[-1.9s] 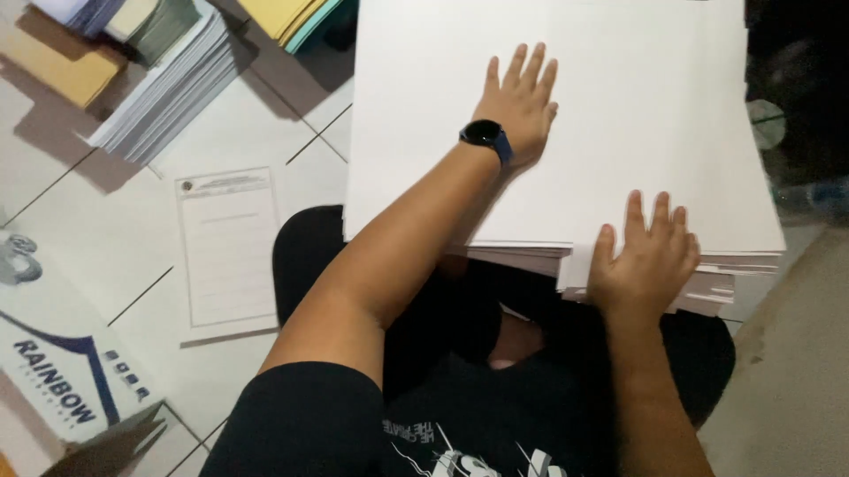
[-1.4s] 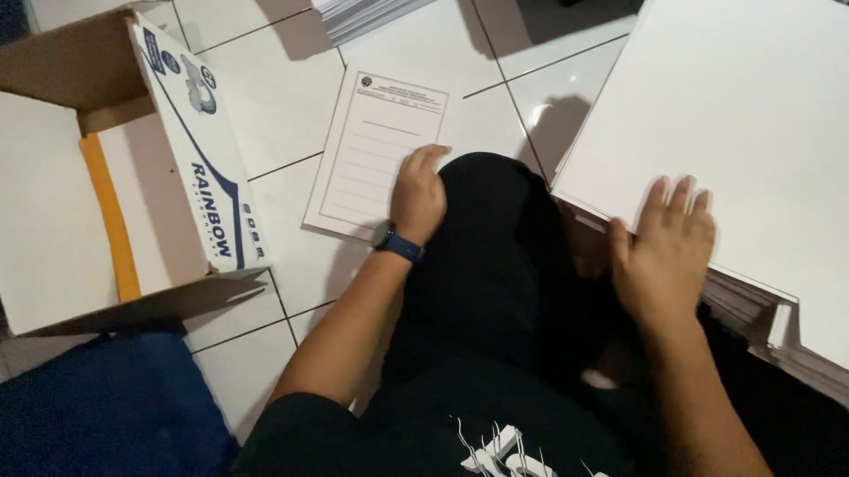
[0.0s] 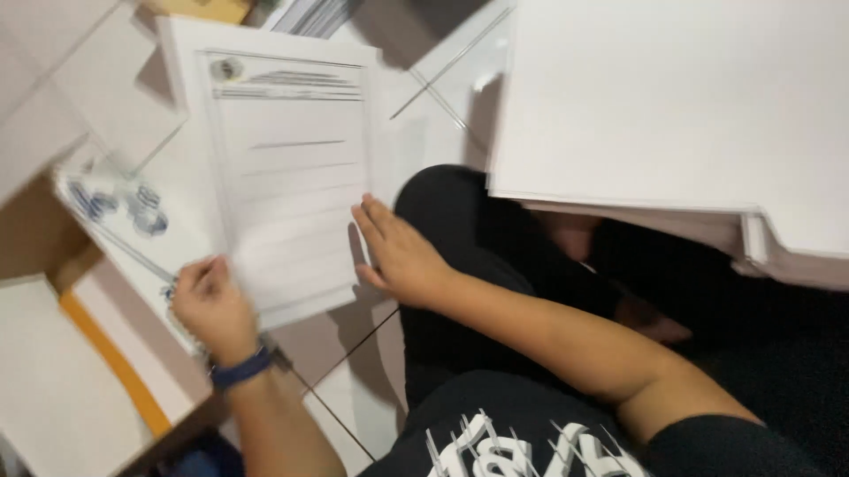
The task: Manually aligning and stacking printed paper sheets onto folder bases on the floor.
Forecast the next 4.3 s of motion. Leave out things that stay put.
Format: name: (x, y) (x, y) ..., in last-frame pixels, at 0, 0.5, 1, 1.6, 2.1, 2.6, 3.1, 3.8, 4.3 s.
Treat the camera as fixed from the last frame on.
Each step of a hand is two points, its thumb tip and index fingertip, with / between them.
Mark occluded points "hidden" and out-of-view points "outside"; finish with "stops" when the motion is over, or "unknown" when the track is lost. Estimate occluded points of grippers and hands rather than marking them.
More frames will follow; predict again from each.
white printed folder: (285, 172) (814, 52) outside (848, 76) (841, 67) (846, 74) (824, 57) (740, 95) (713, 86)
left hand: (221, 260)/(214, 263) (623, 174)/(620, 177) (726, 168)/(725, 88) (716, 181)/(713, 98) (712, 179)/(710, 95) (710, 181)/(710, 97) (695, 136)/(712, 103) (705, 29)/outside (665, 24)/outside
right hand: (359, 265)/(355, 207) outside outside outside outside outside (793, 154)/(783, 130) (695, 195)/(690, 141) (686, 24)/outside

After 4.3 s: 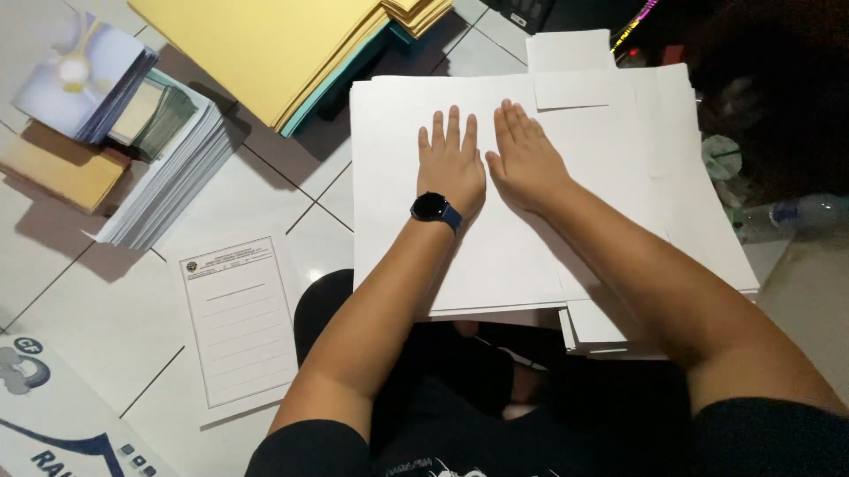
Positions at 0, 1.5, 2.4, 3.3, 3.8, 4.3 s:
white printed folder: (524, 192) (539, 196) (530, 188) (526, 244) (510, 245) (508, 248)
stack of unfolded white folders: (537, 212) (537, 212) (537, 212) (535, 259) (515, 257) (514, 251)
left hand: (475, 152)/(473, 118) (532, 162)/(525, 126) (538, 164)/(526, 124) (494, 290)/(525, 273) (469, 280)/(511, 263) (467, 260)/(500, 251)
right hand: (489, 152)/(498, 114) (722, 258)/(696, 219) (638, 187)/(662, 147) (666, 255)/(712, 242) (650, 236)/(680, 287) (647, 231)/(682, 266)

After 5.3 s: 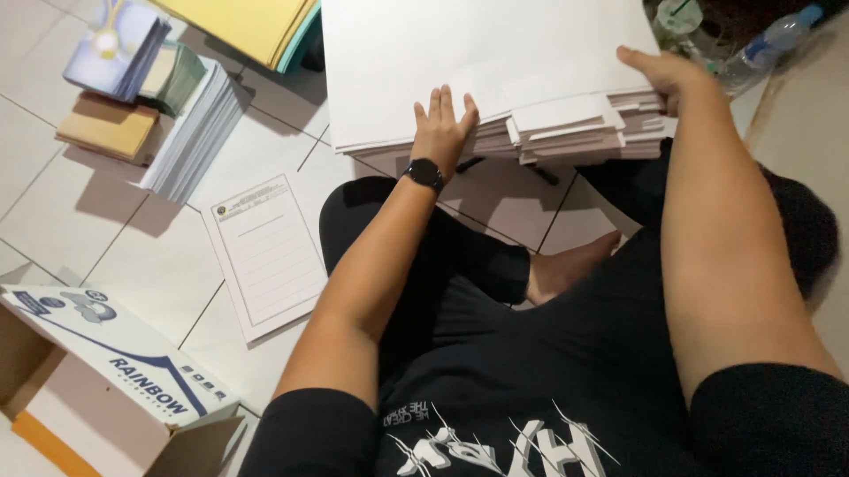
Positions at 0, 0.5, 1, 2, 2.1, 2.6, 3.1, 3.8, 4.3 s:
white printed folder: (491, 53) (485, 73) (494, 66) (487, 71) (485, 74) (483, 78) (487, 83) (497, 84) (488, 95)
stack of unfolded white folders: (497, 77) (479, 101) (488, 125) stops
left hand: (449, 140)/(468, 98) (452, 157)/(461, 138) (491, 219)/(481, 147) (528, 161)/(510, 130) (529, 155)/(510, 121) (537, 168)/(508, 119) (538, 175)/(507, 113) (514, 90)/(500, 65) outside
right hand: (616, 50)/(627, 71) (614, 93)/(638, 102) (622, 119)/(669, 59) (556, 153)/(558, 142) (539, 155)/(541, 127) (467, 16)/(498, 3) outside (532, 176)/(555, 113) (535, 197)/(553, 113)

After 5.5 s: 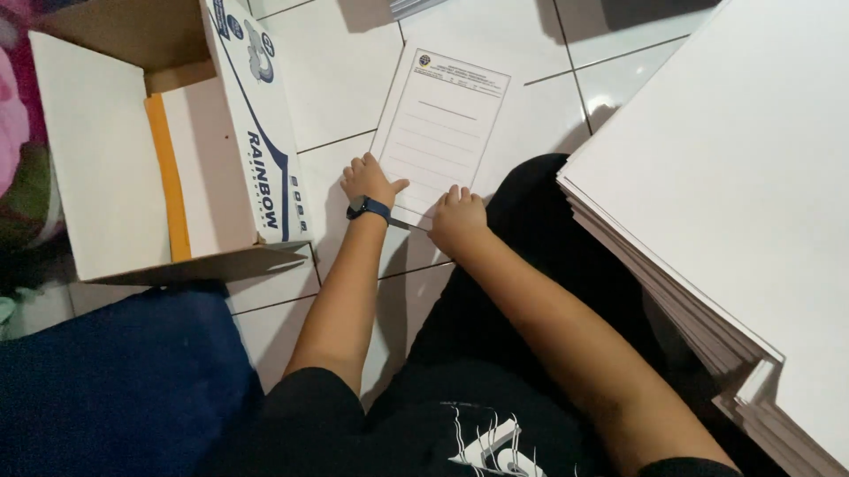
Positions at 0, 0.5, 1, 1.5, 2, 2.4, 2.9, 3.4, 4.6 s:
white printed folder: (438, 136) (442, 127) (534, 55) outside outside outside outside outside outside
left hand: (407, 183)/(368, 158) (384, 146)/(375, 134) (330, 94)/(330, 105) outside (846, 267)/outside (824, 268)/outside (813, 267)/outside (810, 270)/outside (818, 217)/outside
right hand: (430, 235)/(446, 196) (440, 226)/(452, 199) (630, 247)/(671, 188) outside outside outside outside outside (827, 290)/(844, 245)

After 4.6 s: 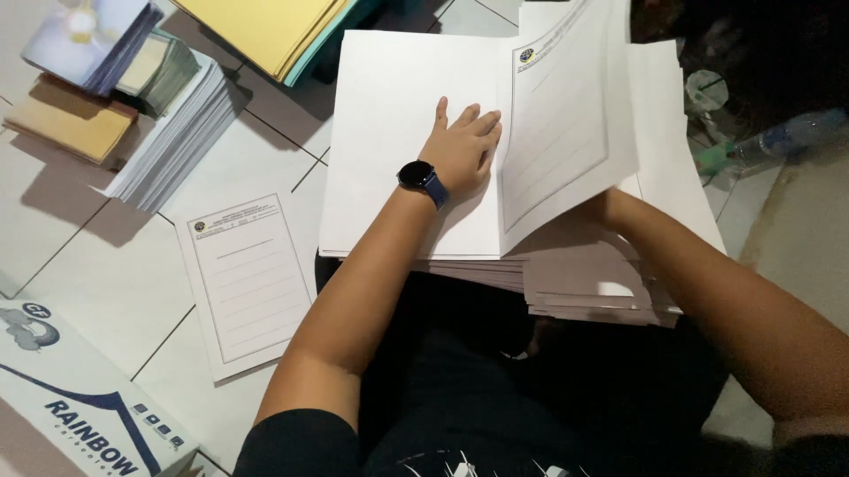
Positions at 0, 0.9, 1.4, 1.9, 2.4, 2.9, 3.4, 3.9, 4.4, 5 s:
white printed folder: (564, 139) (519, 149) (516, 155) (520, 150) (525, 153) (522, 153) (514, 152) (514, 153) (515, 151) (520, 159)
left hand: (489, 155)/(503, 130) (465, 96)/(460, 59) (462, 97)/(458, 63) (489, 106)/(488, 74) (513, 108)/(504, 73) (513, 109)/(504, 73) (510, 110)/(501, 73) (510, 111)/(499, 74) (512, 111)/(503, 72) (521, 114)/(501, 72)
right hand: (531, 190)/(519, 159) (489, 212)/(486, 158) (474, 98)/(480, 57) (567, 209)/(573, 225) (564, 250)/(560, 205) (575, 235)/(602, 195) (673, 243)/(683, 243) (728, 258)/(721, 207) (646, 216)/(678, 180) (622, 100)/(640, 59)

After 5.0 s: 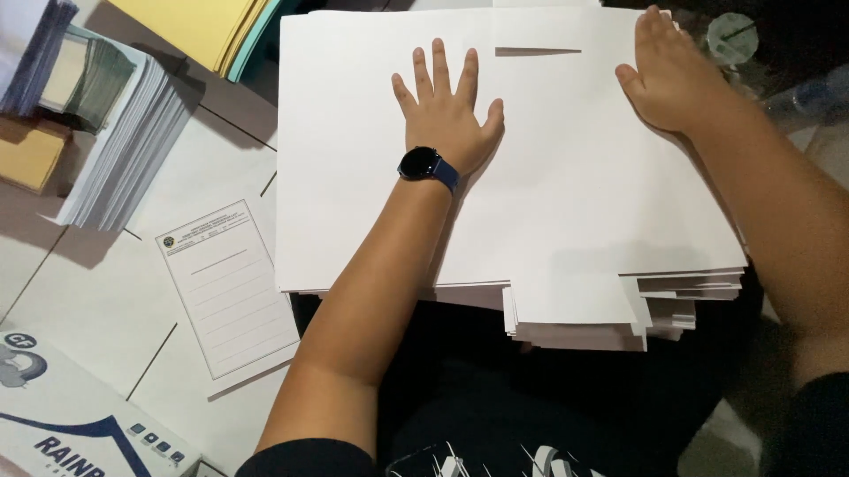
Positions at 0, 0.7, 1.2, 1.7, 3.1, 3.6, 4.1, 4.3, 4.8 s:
white printed folder: (501, 148) (503, 139) (512, 144) (509, 151) (481, 158) (491, 118) stops
left hand: (496, 103)/(470, 50) (494, 100)/(470, 49) (483, 97)/(468, 49) (483, 98)/(469, 48) (561, 19)/outside (500, 167)/(487, 120) (462, 283)/(450, 239) (416, 292)/(417, 264) (235, 331)/(183, 343)
right hand: (620, 70)/(644, 15) (532, 263)/(547, 191) (496, 61)/(539, 10) (484, 45)/outside (537, 270)/(589, 191) (539, 268)/(587, 201) (440, 154)/(449, 104) (438, 68)/(460, 20) (232, 373)/(234, 333)

